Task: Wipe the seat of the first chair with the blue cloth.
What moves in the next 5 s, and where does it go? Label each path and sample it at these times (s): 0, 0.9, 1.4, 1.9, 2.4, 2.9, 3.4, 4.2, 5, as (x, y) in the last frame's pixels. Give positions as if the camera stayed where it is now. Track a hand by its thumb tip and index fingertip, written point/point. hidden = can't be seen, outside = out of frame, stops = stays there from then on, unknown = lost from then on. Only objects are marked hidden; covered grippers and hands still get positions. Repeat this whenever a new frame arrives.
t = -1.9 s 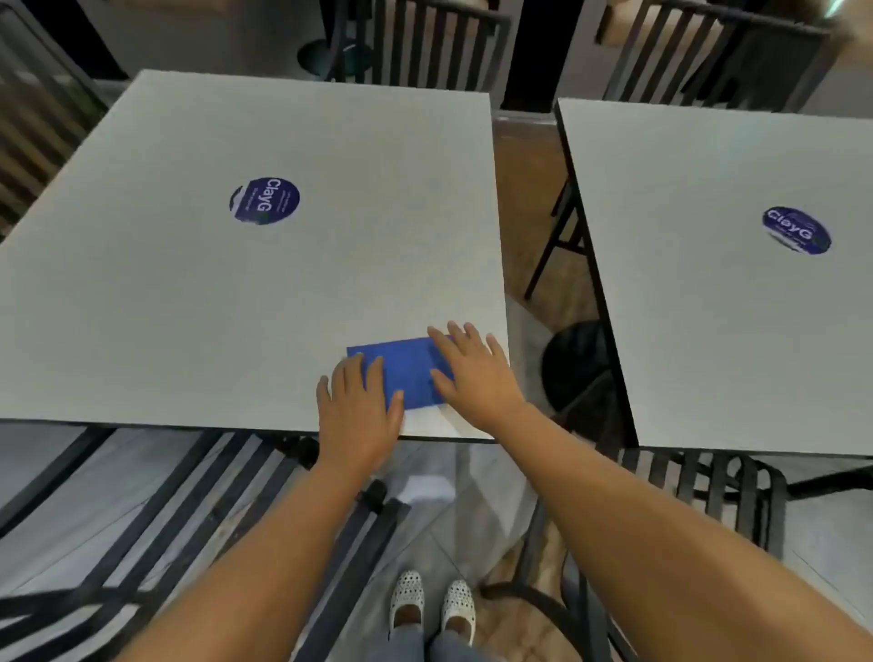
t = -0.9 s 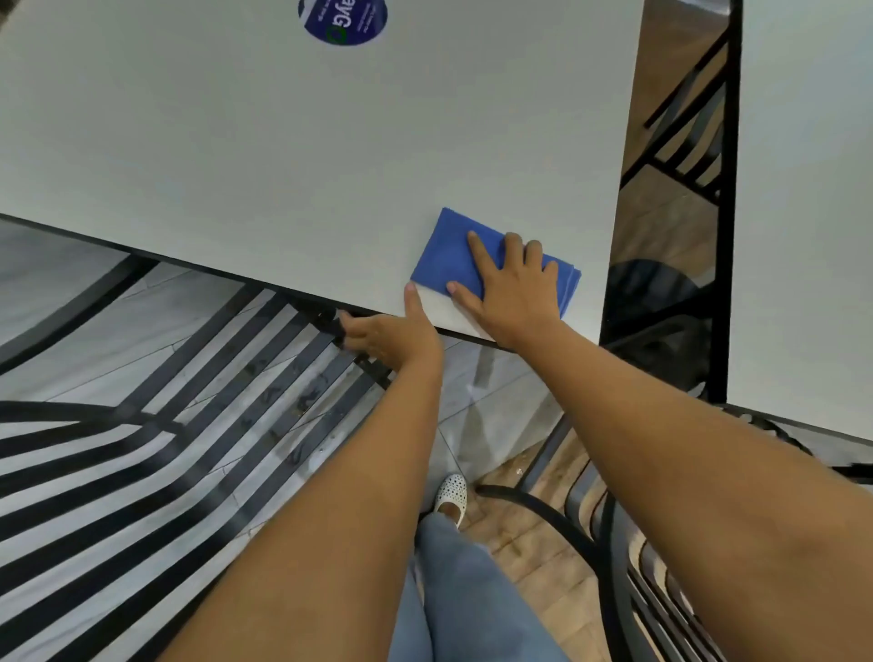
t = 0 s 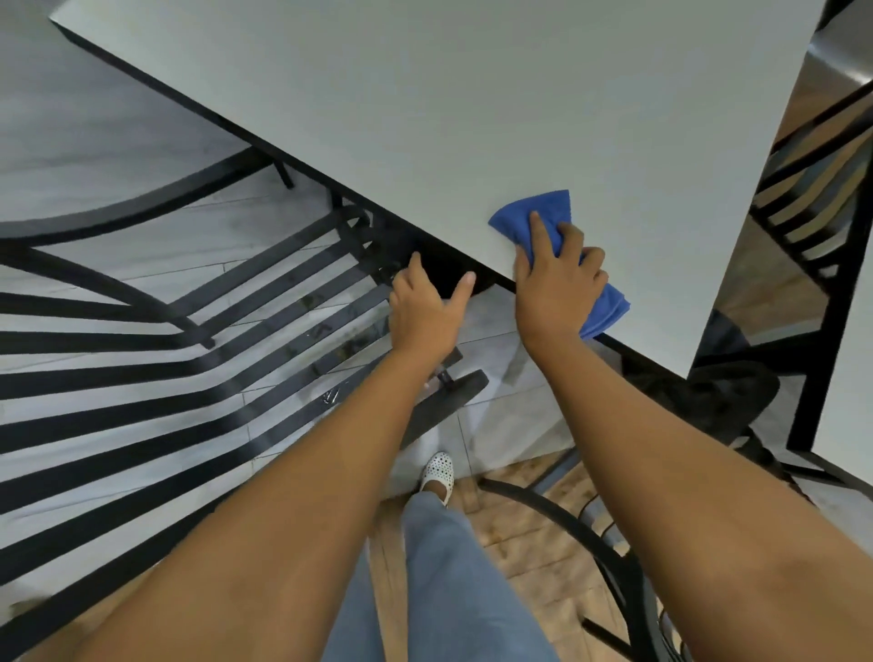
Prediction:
blue cloth: (557, 262) (273, 318) (243, 305) (227, 314) (230, 309) (255, 294) (284, 276) (308, 261) (307, 268)
left hand: (469, 273)/(412, 251) (238, 332)/(223, 322) (203, 314)/(187, 305) (204, 321)/(189, 302) (204, 307)/(188, 285) (225, 300)/(213, 273) (247, 278)/(237, 267) stops
right hand: (525, 250)/(536, 219) (246, 313)/(252, 285) (218, 300)/(222, 276) (215, 320)/(209, 280) (209, 307)/(201, 284) (233, 296)/(226, 265) (267, 275)/(259, 245) (289, 256)/(290, 224) (297, 268)/(293, 241)

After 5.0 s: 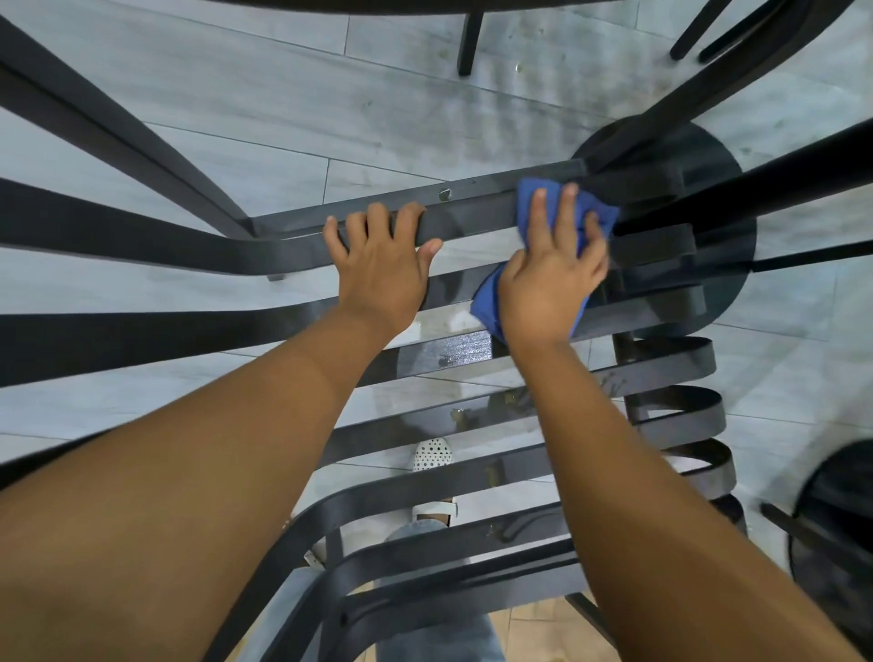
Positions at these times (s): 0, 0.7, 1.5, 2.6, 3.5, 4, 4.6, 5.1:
blue cloth: (546, 259) (417, 322) (458, 318) (586, 291) (569, 295) (562, 299) (532, 359) (496, 382)
left hand: (431, 237)/(407, 215) (379, 235)/(404, 195) (394, 239)/(383, 206) (448, 237)/(444, 183) (452, 236)/(444, 183) (453, 235)/(445, 182) (466, 256)/(447, 193) (406, 318)/(384, 274)
right hand: (528, 252)/(541, 195) (379, 323)/(403, 259) (422, 309)/(441, 256) (553, 264)/(581, 217) (529, 286)/(543, 233) (539, 290)/(539, 234) (486, 362)/(490, 308) (460, 365)/(466, 327)

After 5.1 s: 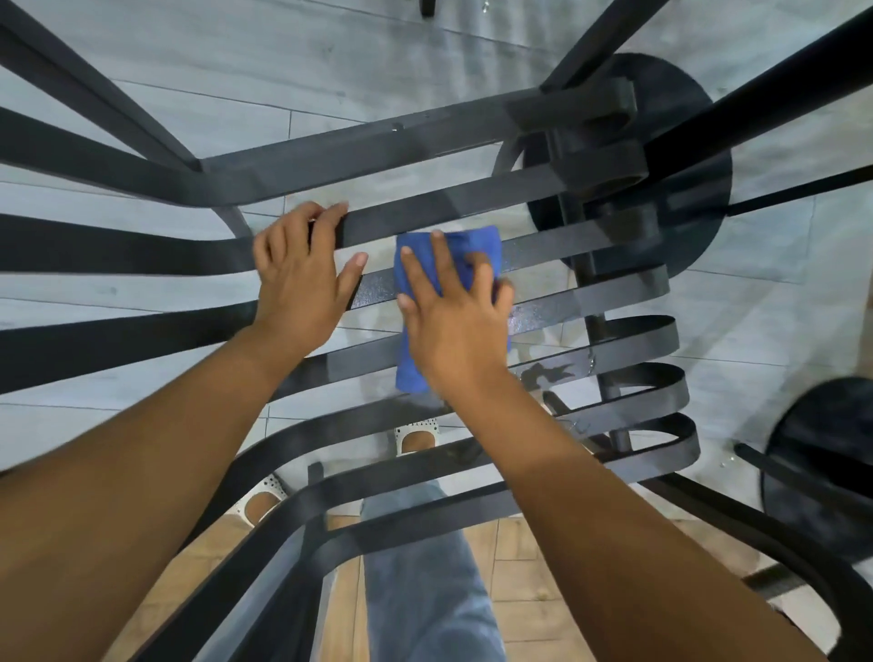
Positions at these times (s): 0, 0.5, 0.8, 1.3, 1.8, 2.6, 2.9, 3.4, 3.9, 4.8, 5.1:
blue cloth: (450, 310) (553, 280) (484, 309) (548, 294) (510, 387) (543, 361) (532, 372) (523, 357) (452, 368) (426, 377) (436, 375)
left hand: (356, 248)/(333, 206) (351, 236)/(327, 207) (347, 236)/(326, 204) (348, 239)/(345, 195) (348, 235)/(346, 197) (403, 273)/(384, 224) (550, 369)/(558, 292) (572, 359)/(559, 298) (500, 336)/(472, 297) (460, 359)/(442, 306) (466, 352)/(460, 304)
right hand: (411, 292)/(420, 259) (513, 262)/(537, 209) (452, 312)/(452, 260) (519, 304)/(527, 246) (452, 366)/(464, 304) (501, 334)/(501, 290) (527, 326)/(536, 275) (581, 316)/(583, 268) (545, 323)/(550, 278) (552, 321)/(555, 272) (552, 321)/(554, 272)

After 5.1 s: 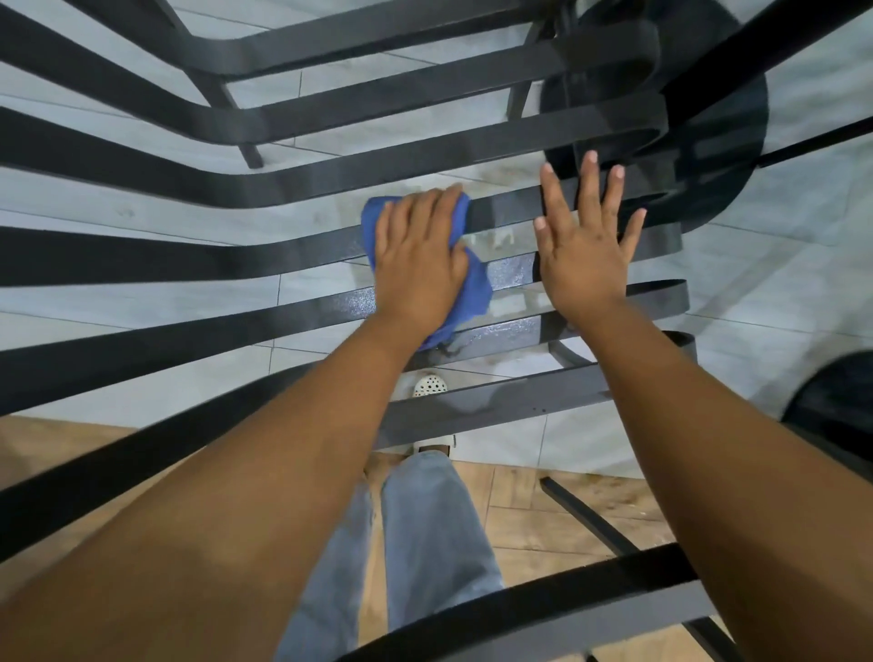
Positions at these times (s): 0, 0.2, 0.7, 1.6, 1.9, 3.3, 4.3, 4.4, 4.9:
blue cloth: (424, 269) (341, 288) (353, 366) (345, 342) (392, 332) (570, 307) (526, 308) (550, 298) (586, 293)
left hand: (454, 242)/(452, 197) (344, 264)/(361, 216) (368, 350)/(377, 308) (393, 342)/(378, 288) (446, 335)/(424, 277) (565, 346)/(559, 305) (455, 342)/(430, 272) (483, 347)/(460, 272) (483, 348)/(463, 270)
right hand: (546, 215)/(551, 162) (547, 214)/(552, 161) (545, 217)/(551, 163) (546, 214)/(553, 156) (545, 213)/(552, 156) (568, 296)/(596, 224) (518, 315)/(508, 256) (540, 300)/(544, 240) (580, 305)/(581, 234)

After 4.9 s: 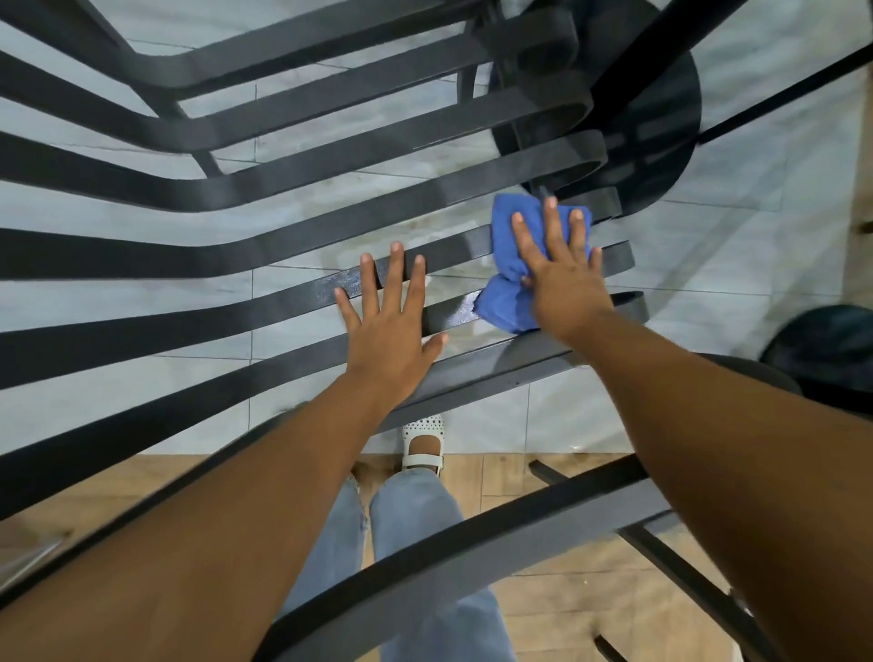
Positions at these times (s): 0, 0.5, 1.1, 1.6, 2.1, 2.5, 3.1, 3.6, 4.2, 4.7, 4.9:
blue cloth: (535, 262) (502, 320) (421, 345) (302, 384) (416, 344) (453, 333) (558, 304) (599, 297) (397, 388) (333, 375) (351, 363)
left hand: (444, 324)/(416, 250) (419, 334)/(399, 256) (331, 330)/(325, 268) (324, 299)/(326, 255) (351, 293)/(329, 271) (410, 276)/(390, 257) (415, 273)/(394, 250) (413, 271)/(398, 252) (412, 266)/(411, 252) (346, 270)/(353, 243) (283, 299)/(296, 270)
right hand: (531, 275)/(522, 207) (496, 345)/(475, 268) (415, 376)/(383, 309) (309, 434)/(288, 370) (443, 391)/(395, 327) (453, 391)/(412, 308) (537, 370)/(527, 265) (592, 340)/(574, 239) (328, 398)/(348, 343) (343, 406)/(325, 378) (364, 377)/(323, 304)

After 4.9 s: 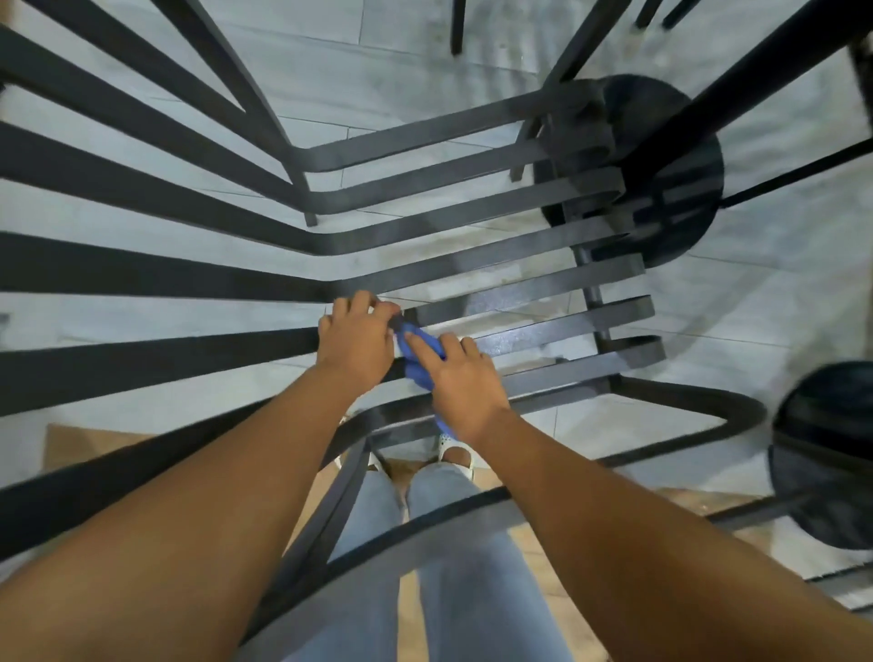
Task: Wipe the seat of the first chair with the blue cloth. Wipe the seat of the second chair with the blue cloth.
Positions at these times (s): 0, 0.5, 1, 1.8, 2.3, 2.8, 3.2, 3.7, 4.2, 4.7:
blue cloth: (431, 371) (418, 353) (354, 349) (238, 208) (153, 15) outside outside outside outside outside
left hand: (388, 322)/(395, 301) (356, 337)/(367, 307) (327, 371)/(342, 269) (164, 144)/(230, 68) outside outside outside outside outside outside
right hand: (440, 383)/(414, 327) (379, 341)/(430, 327) (350, 384)/(387, 227) (220, 147)/(281, 194) outside outside outside outside outside outside

